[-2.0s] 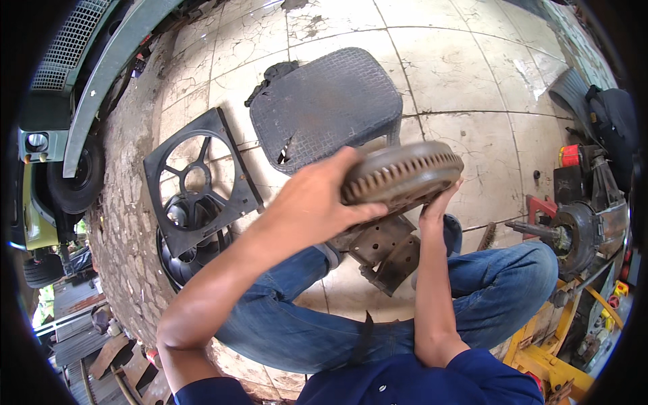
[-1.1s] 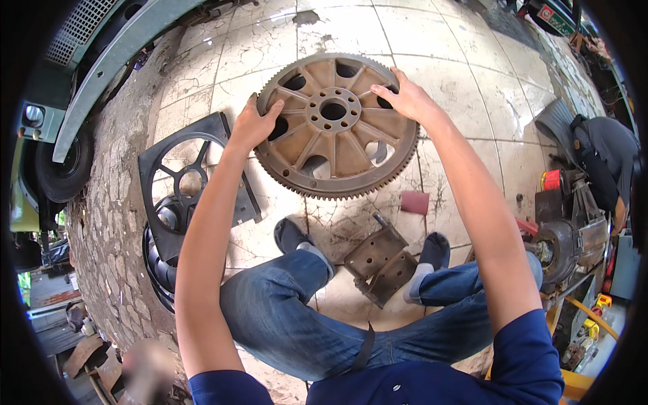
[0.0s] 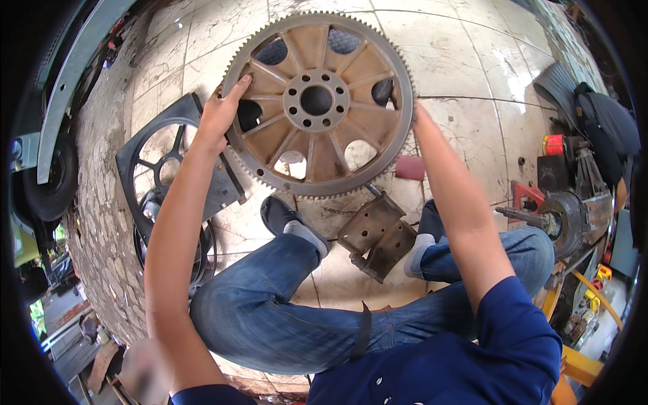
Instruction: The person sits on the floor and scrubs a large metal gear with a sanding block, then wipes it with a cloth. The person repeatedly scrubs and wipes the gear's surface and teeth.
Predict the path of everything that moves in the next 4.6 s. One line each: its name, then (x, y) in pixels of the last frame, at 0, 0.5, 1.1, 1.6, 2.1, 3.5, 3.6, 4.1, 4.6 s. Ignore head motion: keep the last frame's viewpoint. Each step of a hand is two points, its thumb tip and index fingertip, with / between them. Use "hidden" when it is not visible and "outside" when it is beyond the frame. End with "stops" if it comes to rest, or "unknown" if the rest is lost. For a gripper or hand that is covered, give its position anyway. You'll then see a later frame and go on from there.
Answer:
large toothed metal gear: (317, 103) (369, 156) (372, 156) (378, 158) (373, 102) (378, 112) (375, 107) (375, 116) (375, 116)
red and grey sandpaper piece: (410, 167) (410, 167) (410, 167) (410, 167) (410, 167) (410, 167) (410, 167) (418, 178) hidden
dark grey plastic stool: (316, 86) (362, 125) (367, 121) (367, 121) hidden hidden hidden hidden hidden
left hand: (251, 78)/(243, 86) (312, 104)/(284, 97) (306, 105)/(267, 97) (302, 108)/(266, 108) (284, 74)/(258, 84) (294, 90)/(266, 105) (281, 91)/(252, 96) (334, 126)/(325, 97) (350, 149)/(356, 125)
right hand: (394, 69)/(375, 85) (468, 145)/(442, 141) (423, 189)/(443, 184) (444, 184)/(456, 181) (450, 114)/(463, 112) (442, 91)/(452, 85) (455, 87)/(453, 86) (420, 192)/(426, 171) (430, 174)/(431, 171)

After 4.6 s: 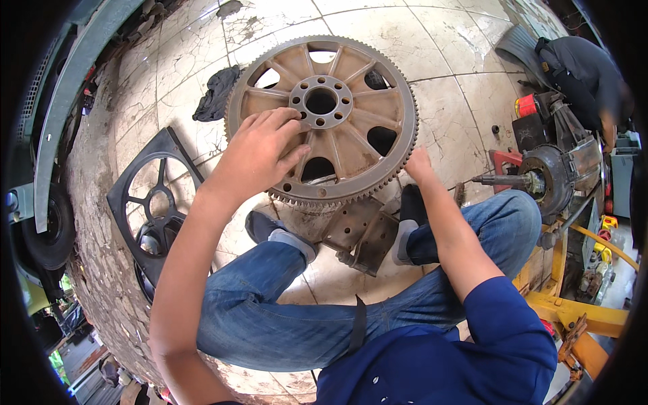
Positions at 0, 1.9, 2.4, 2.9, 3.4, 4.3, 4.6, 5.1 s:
red and grey sandpaper piece: hidden (340, 86) (311, 103) (293, 107) (318, 87) (344, 82) (324, 114) (319, 118)
left hand: (300, 148)/(302, 126) (272, 120)/(272, 99) (270, 117)/(272, 94) (261, 115)/(269, 89) (260, 117)/(271, 89) (268, 117)/(274, 91) stops
right hand: (405, 161)/(406, 159) (348, 114)/(332, 96) (327, 118)/(312, 98) (305, 127)/(294, 107) (329, 109)/(315, 90) (358, 101)/(344, 84) (339, 133)/(324, 113) (341, 135)/(321, 119)

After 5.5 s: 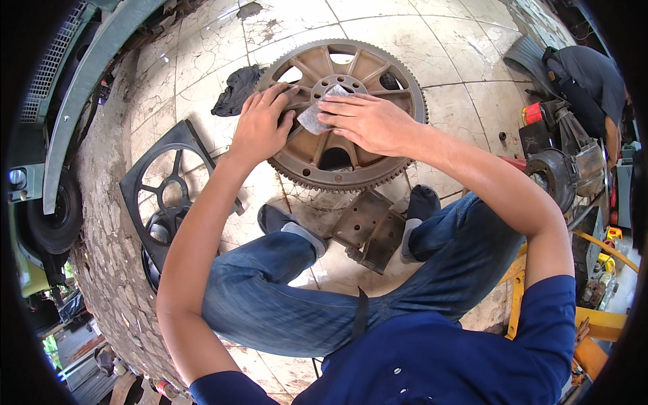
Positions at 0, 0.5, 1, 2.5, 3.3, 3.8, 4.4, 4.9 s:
red and grey sandpaper piece: (320, 111) (319, 99) (324, 89) (348, 99) (347, 108) (332, 121) (356, 85) (331, 95)
left hand: (290, 112)/(295, 89) (287, 113)/(293, 88) (285, 110)/(295, 83) (294, 115)/(315, 99) (297, 116)/(316, 107) (280, 124)/(317, 111) (308, 106)/(319, 94) (297, 113)/(308, 91)
right hand: (339, 125)/(325, 108) (333, 117)/(320, 99) (337, 110)/(324, 92) (365, 116)/(353, 99) (366, 122)/(353, 109) (357, 130)/(342, 118) (374, 104)/(361, 91) (349, 111)/(336, 97)

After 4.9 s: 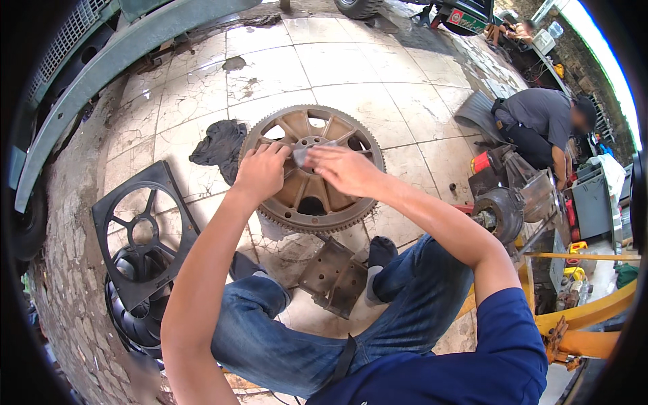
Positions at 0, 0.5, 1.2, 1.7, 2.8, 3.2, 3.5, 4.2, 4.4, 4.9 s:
red and grey sandpaper piece: (307, 154) (309, 146) (316, 159) (300, 155) (306, 140) (322, 147) (317, 150) (305, 143) (301, 143) (309, 146)
left hand: (277, 167)/(287, 149) (271, 152)/(280, 138) (276, 168)/(295, 143) (290, 174)/(299, 151) (314, 186)/(312, 154) (326, 192)/(328, 159) (324, 189)/(322, 161) (322, 185)/(318, 152) (310, 176)/(309, 144) (308, 166)/(310, 155)
right hand: (321, 168)/(311, 156) (317, 166)/(308, 154) (331, 170)/(318, 156) (316, 171)/(305, 160) (346, 153)/(333, 132) (346, 158)/(331, 138) (348, 155)/(334, 142) (355, 149)/(341, 139) (356, 151)/(342, 140) (354, 158)/(341, 142)

